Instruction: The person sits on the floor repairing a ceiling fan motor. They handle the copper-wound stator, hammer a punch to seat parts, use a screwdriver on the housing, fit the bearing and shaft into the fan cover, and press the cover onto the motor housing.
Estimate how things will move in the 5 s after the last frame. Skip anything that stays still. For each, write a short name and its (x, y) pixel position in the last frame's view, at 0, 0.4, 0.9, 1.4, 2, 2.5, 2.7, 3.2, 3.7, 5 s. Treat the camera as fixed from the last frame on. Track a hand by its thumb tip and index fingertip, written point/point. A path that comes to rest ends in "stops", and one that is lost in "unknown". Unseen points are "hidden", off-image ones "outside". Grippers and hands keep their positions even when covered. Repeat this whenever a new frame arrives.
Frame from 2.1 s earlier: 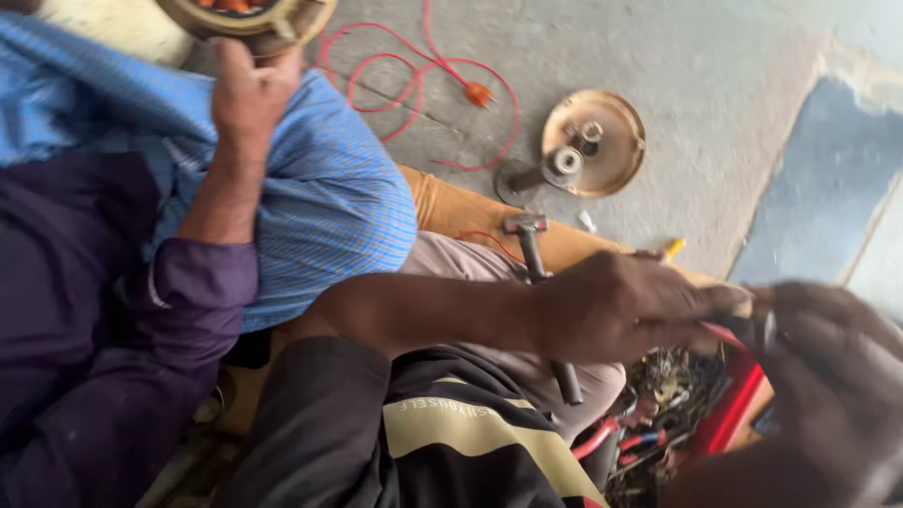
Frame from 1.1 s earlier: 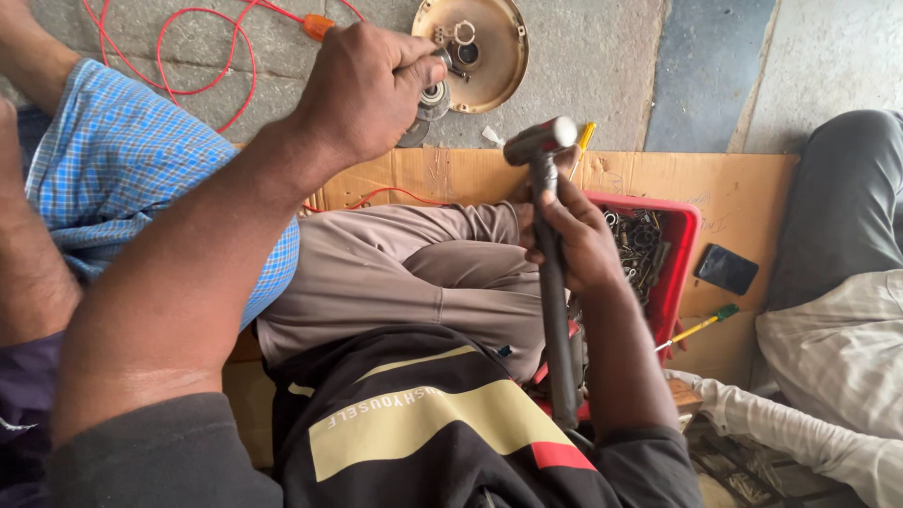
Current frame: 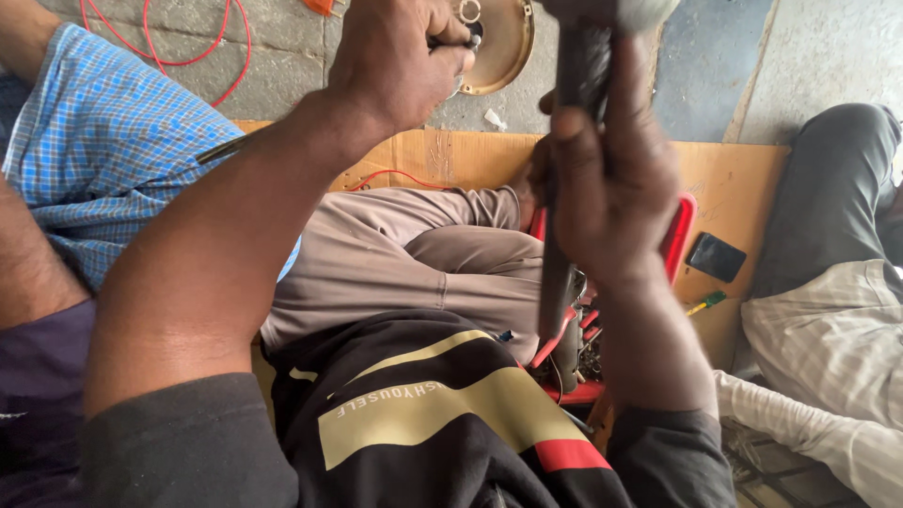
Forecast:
hammer with dark metal handle: (571, 141) (561, 133) (534, 167) (544, 130) (538, 163) (518, 159) (525, 171) (480, 233) (459, 226) (459, 226)
T-handle steel socket wrench: (459, 42) (456, 42) (450, 39) (447, 41) (445, 38) (443, 36) (441, 46) (295, 119) (298, 137) (605, 224)
left hand: (469, 56)/(467, 42) (465, 52)/(465, 40) (463, 47)/(458, 28) (463, 50)/(458, 36) (460, 47)/(456, 31) (453, 51)/(448, 32) (449, 54)/(444, 40) outside (298, 24)/(316, 48) (514, 139)/(489, 91)
right hand: (548, 101)/(597, 15) (566, 86)/outside (514, 123)/(538, 50) (550, 90)/outside (530, 98)/(567, 18) (511, 106)/(544, 25) (512, 113)/(538, 46) (445, 195)/(461, 147) (440, 116)/(437, 32) (598, 264)/(614, 244)

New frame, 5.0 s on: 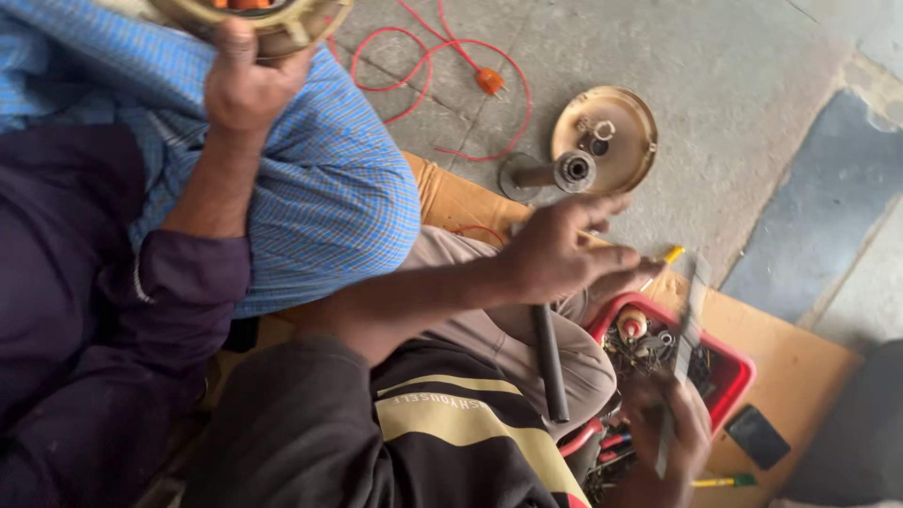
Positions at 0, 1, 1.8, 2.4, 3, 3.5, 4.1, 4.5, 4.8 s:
T-handle steel socket wrench: (681, 360) hidden (634, 447) stops
fan motor housing with copper-wound stator: (261, 14) (331, 86) (424, 96) (500, 249) (472, 272) (473, 272) (464, 305) (460, 314) (460, 315)
shiny steel ball bearing: hidden hidden (572, 264) (493, 324) (455, 324) (457, 320) hidden hidden hidden
left hand: (619, 253)/(611, 207) (286, 78)/(371, 81) (419, 125)/(412, 84) (479, 292)/(500, 243) (448, 302)/(470, 244) (448, 302)/(472, 247) (428, 346)/(463, 292) (416, 373)/(458, 314) (416, 369)/(459, 314)
right hand: (645, 395)/(667, 382) (628, 313)/(624, 307) (586, 228)/(575, 226) (465, 321)/(479, 284) (437, 322)/(441, 298) (436, 316)/(443, 304) (425, 337)/(430, 315) (419, 344)/(421, 324) (420, 344)/(422, 325)

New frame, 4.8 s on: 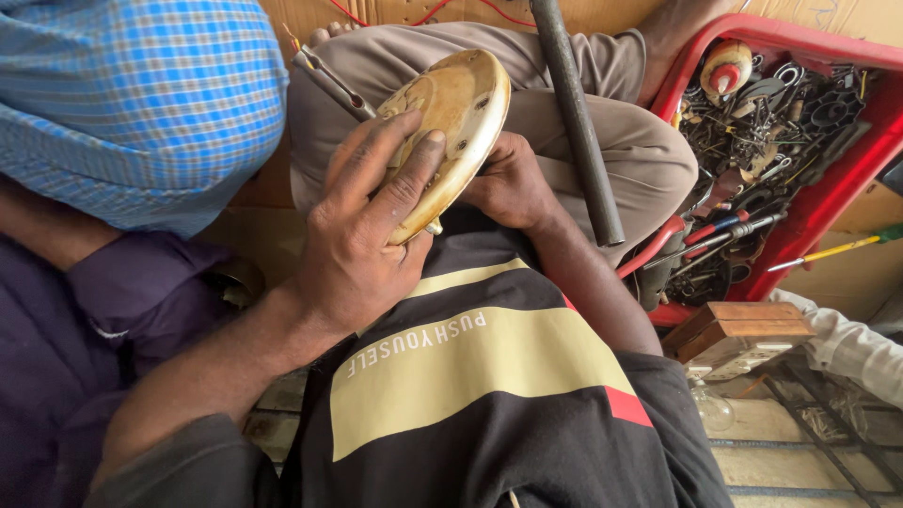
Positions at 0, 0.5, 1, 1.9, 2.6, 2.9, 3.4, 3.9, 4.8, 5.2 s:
fan motor housing with copper-wound stator: (440, 141) (441, 135) (440, 133) (446, 134) (446, 130) (446, 126) (449, 123) (428, 87) (431, 78) (440, 76)
shiny steel ball bearing: hidden hidden hidden (468, 196) (452, 200) (458, 199) (450, 189) (457, 186) (470, 181) (477, 167)
left hand: (422, 223)/(440, 140) (422, 214)/(440, 129) (420, 207)/(438, 122) (425, 204)/(445, 122) (422, 196)/(439, 110) (424, 196)/(437, 110) (423, 195)/(441, 98) (411, 157)/(412, 48) (414, 143)/(417, 28) (421, 141)/(428, 27)
right hand: (438, 186)/(433, 163) (436, 188)/(436, 155) (434, 183)/(434, 149) (461, 164)/(447, 159) (450, 156)/(429, 166) (462, 166)/(432, 161) (435, 146)/(418, 156) (445, 185)/(437, 174) (432, 184)/(438, 152) (446, 165)/(452, 148)

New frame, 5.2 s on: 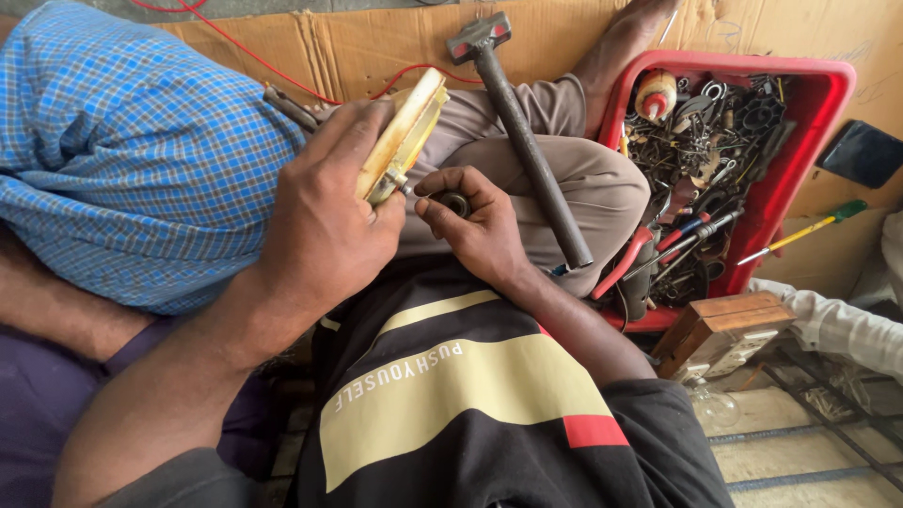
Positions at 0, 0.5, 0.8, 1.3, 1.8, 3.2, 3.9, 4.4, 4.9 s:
fan motor housing with copper-wound stator: (402, 137) (407, 136) (410, 136) (410, 136) (414, 138) (422, 148) (302, 99) outside outside
shiny steel ball bearing: (450, 206) (445, 202) (446, 203) (437, 197) hidden hidden hidden outside outside
left hand: (393, 192)/(386, 100) (391, 184)/(391, 97) (393, 185)/(393, 99) (393, 186)/(393, 97) (401, 191)/(399, 102) (401, 196)/(397, 115) (276, 166)/(232, 44) outside outside
right hand: (422, 207)/(425, 191) (408, 206)/(417, 186) (410, 202)/(417, 185) (406, 202)/(410, 180) (422, 206)/(421, 192) outside outside outside outside

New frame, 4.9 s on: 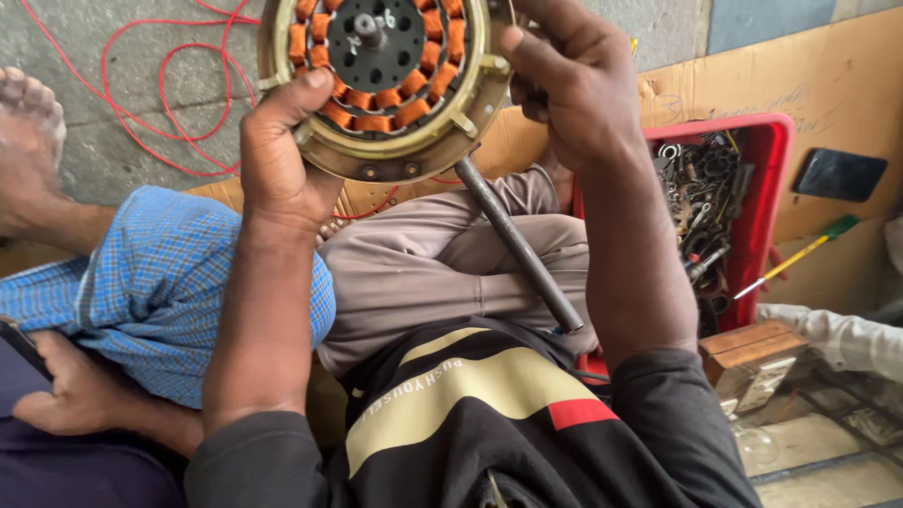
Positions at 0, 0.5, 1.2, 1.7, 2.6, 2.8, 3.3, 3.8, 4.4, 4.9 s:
hammer with dark metal handle: (505, 229) (505, 229) (505, 229) (505, 229) (522, 232) (531, 233) (634, 165) (542, 176) (529, 185) (570, 259)
fan motor housing with copper-wound stator: (384, 49) (428, 73) (437, 82) (434, 87) (417, 78) (419, 79) (439, 79) (441, 79) (440, 73) (429, 82)
shiny steel ball bearing: (556, 100) (551, 125) (512, 64) (462, 82) (434, 78) (440, 76) (456, 64) (462, 63) (457, 56) (427, 60)
left hand: (318, 81)/(334, 39) (388, 110)/(378, 65) (394, 92)/(353, 38) (389, 93)/(348, 43) (469, 109)/(395, 16) (476, 97)/(378, 6) (478, 85)/(426, 49) (483, 79)/(428, 42) (473, 71)/(425, 40) (442, 85)/(396, 54)
right hand: (514, 39)/(503, 12) (538, 82)/(541, 37) (506, 105)/(515, 37) (465, 110)/(459, 48) (474, 145)/(481, 112) (456, 154)/(461, 134) (646, 107)/(640, 61) (519, 100)/(532, 36) (491, 87)/(498, 26) (555, 207)/(550, 181)

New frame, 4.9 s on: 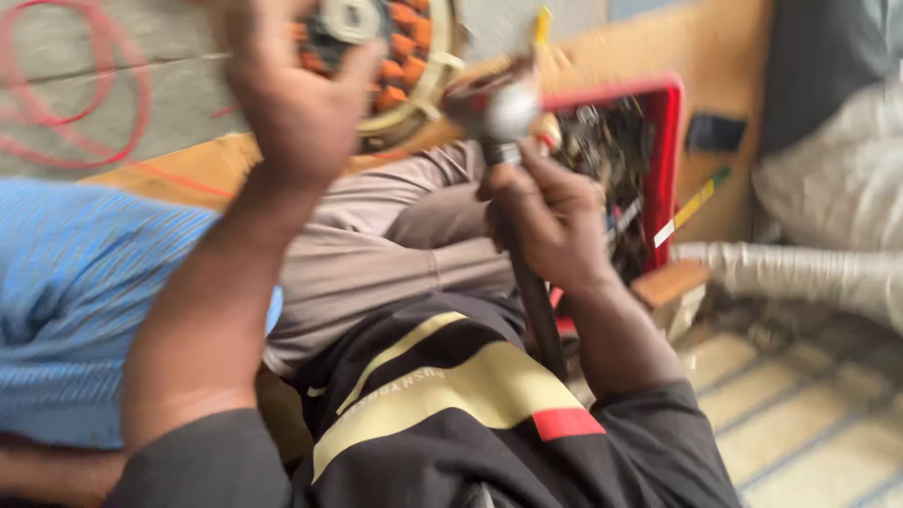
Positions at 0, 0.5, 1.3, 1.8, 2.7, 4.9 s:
hammer with dark metal handle: (516, 219) (420, 208) (432, 206) stops
fan motor housing with copper-wound stator: (353, 42) (236, 61) (137, 96) (137, 106) (206, 94) (354, 75)
short metal pipe sleeve: hidden hidden hidden hidden (583, 300) (435, 165)
left hand: (367, 47)/(313, 7) (203, 111)/(196, 93) (119, 172)/(101, 148) (118, 179)/(94, 150) (192, 186)/(162, 147) (291, 14)/(263, 36)
right hand: (498, 167)/(488, 145) (387, 183)/(382, 161) (561, 227)/(570, 215) (554, 295)/(558, 277) (598, 316)/(598, 306) (438, 174)/(430, 155)

